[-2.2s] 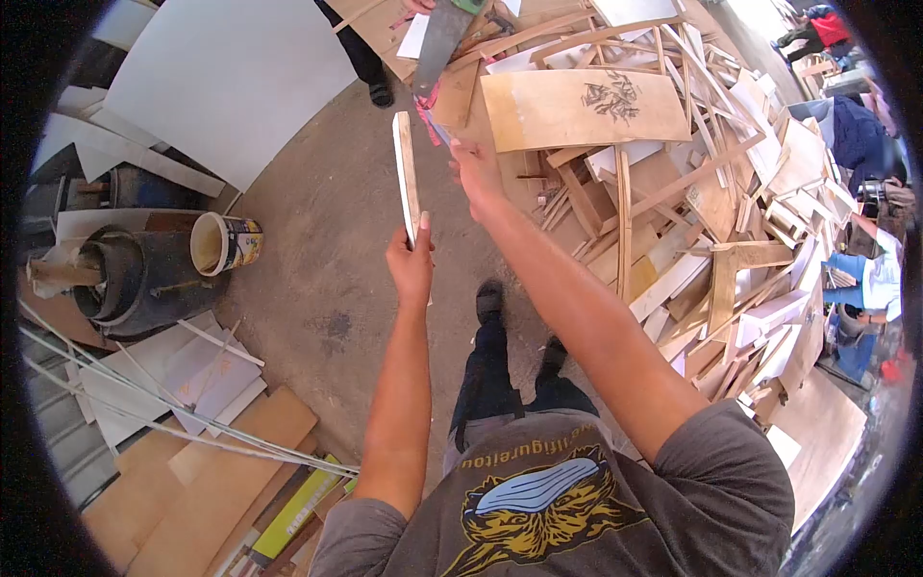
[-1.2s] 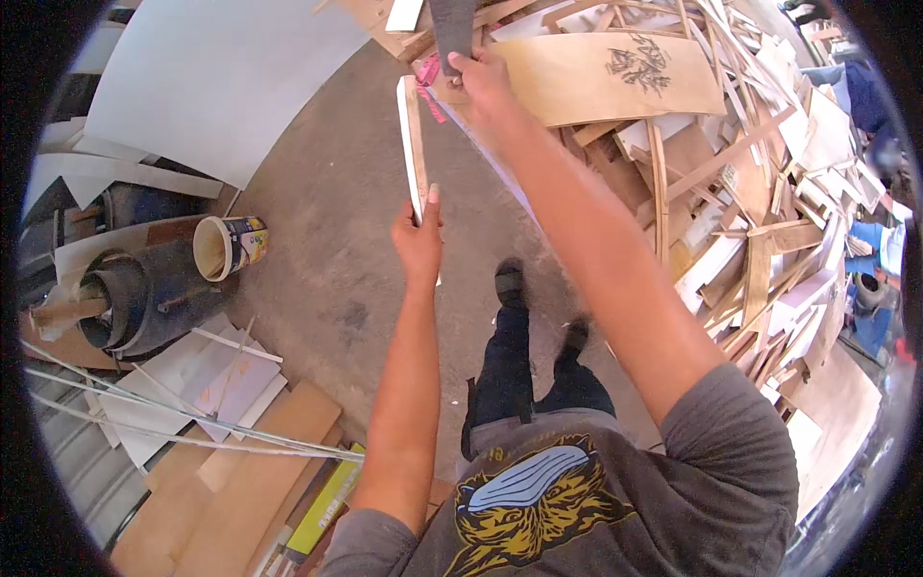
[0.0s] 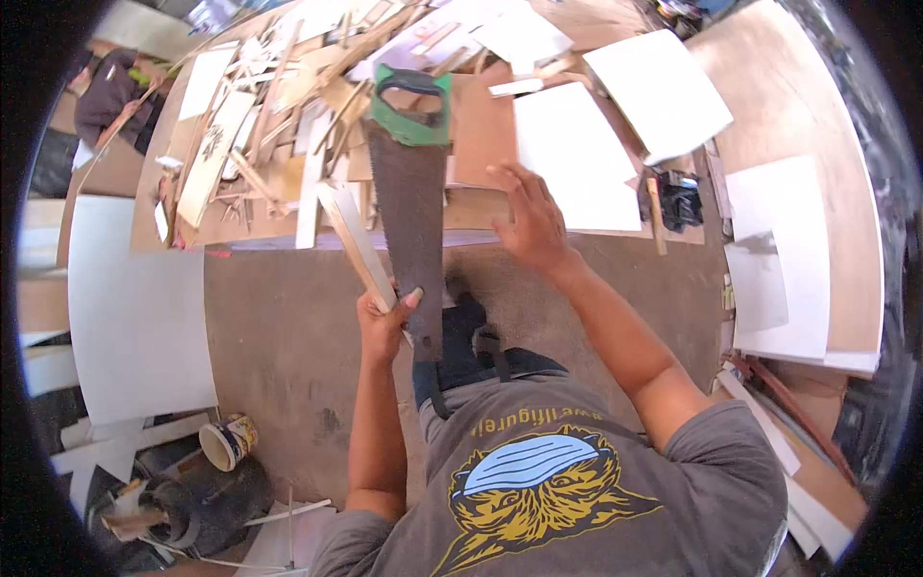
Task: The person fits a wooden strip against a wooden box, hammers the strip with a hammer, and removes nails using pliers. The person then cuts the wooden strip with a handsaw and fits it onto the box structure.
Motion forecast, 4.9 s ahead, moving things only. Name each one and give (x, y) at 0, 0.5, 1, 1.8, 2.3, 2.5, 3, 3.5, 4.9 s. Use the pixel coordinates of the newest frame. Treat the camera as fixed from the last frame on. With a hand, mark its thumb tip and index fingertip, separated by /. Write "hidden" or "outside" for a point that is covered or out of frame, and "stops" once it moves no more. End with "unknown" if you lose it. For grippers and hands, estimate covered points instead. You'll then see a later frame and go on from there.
white-faced wooden strip: (362, 257) (594, 265) (685, 269) (675, 208) (720, 141) (732, 115) (713, 67) (686, 42) (681, 39)
green-handled handsaw: (411, 202) (672, 244) (730, 254) (727, 220) (739, 108) (717, 80) (663, 55) (645, 48) (664, 65)
left hand: (416, 292)/(406, 293) (596, 313)/(582, 308) (680, 303)/(675, 300) (690, 242)/(676, 244) (738, 169)/(724, 166) (750, 144)/(738, 140) (730, 90)/(722, 84) (706, 60)/(700, 55) (702, 54)/(695, 46)
right hand: (494, 216)/(494, 169) (687, 237)/(697, 206) (729, 251)/(736, 233) (741, 209)/(742, 200) (745, 153)/(747, 153) (730, 120)/(733, 122) (680, 72)/(678, 69) (667, 67)/(662, 59) (635, 25)/(625, 20)

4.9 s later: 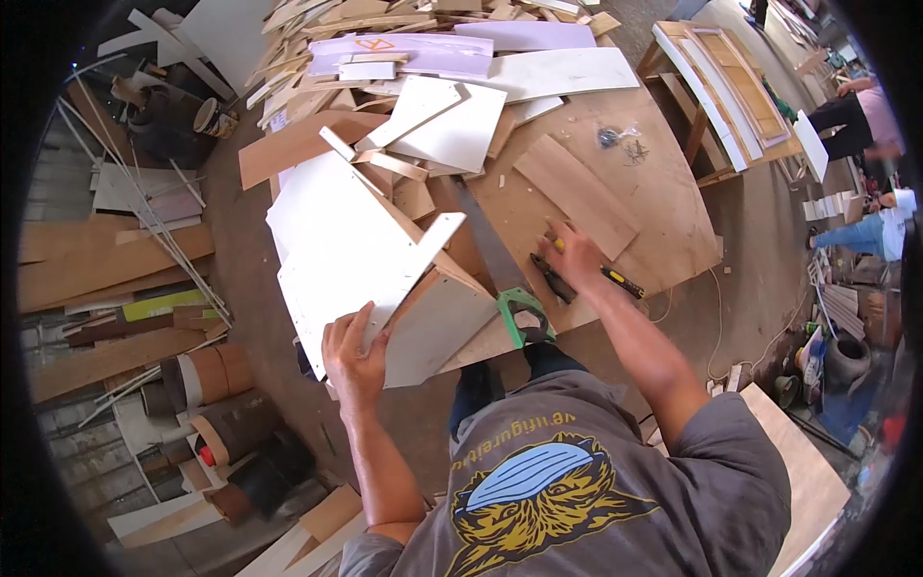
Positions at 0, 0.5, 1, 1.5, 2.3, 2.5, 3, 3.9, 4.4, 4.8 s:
white-faced wooden strip: (399, 286) (387, 324) (372, 337) (367, 339) (376, 326) (375, 327) (374, 328) (361, 342) (365, 337) (353, 343)
left hand: (386, 330)/(369, 306) (372, 359)/(355, 335) (340, 397)/(315, 389) (331, 393)/(314, 389) (340, 385)/(322, 378) (339, 385)/(320, 378) (334, 384)/(318, 375) (326, 390)/(313, 383) stops
right hand: (545, 240)/(549, 221) (422, 279)/(426, 276) (427, 251)/(440, 239) (430, 263)/(431, 238) (436, 273)/(432, 247) (433, 276)/(434, 251) (434, 266)/(438, 241) (413, 291)/(411, 255) (420, 279)/(438, 234) (396, 303)/(427, 254)

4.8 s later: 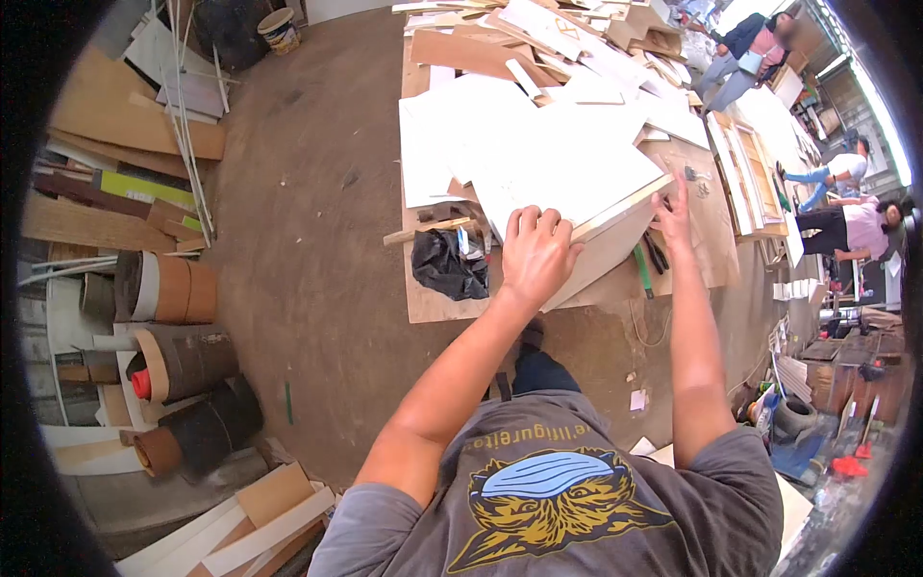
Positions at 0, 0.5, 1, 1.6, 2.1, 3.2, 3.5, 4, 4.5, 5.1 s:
white-faced wooden strip: (617, 209) (628, 204) (659, 187) (654, 190) (653, 191) (650, 190) stops
left hand: (576, 248)/(565, 235) (656, 198)/(653, 178) (658, 194)/(660, 172) (659, 195)/(648, 172) (660, 193)/(637, 170) (659, 192)/(642, 172) (659, 191)/(634, 174) (657, 189)/(632, 174) stops
right hand: (652, 194)/(674, 172) (652, 196)/(676, 170) (686, 200)/(691, 179) (678, 216)/(677, 212) (703, 209)/(706, 209) (685, 185)/(683, 183) (661, 161)/(661, 165) (651, 169)/(653, 177) (652, 167)/(655, 177) (658, 186)/(656, 179)

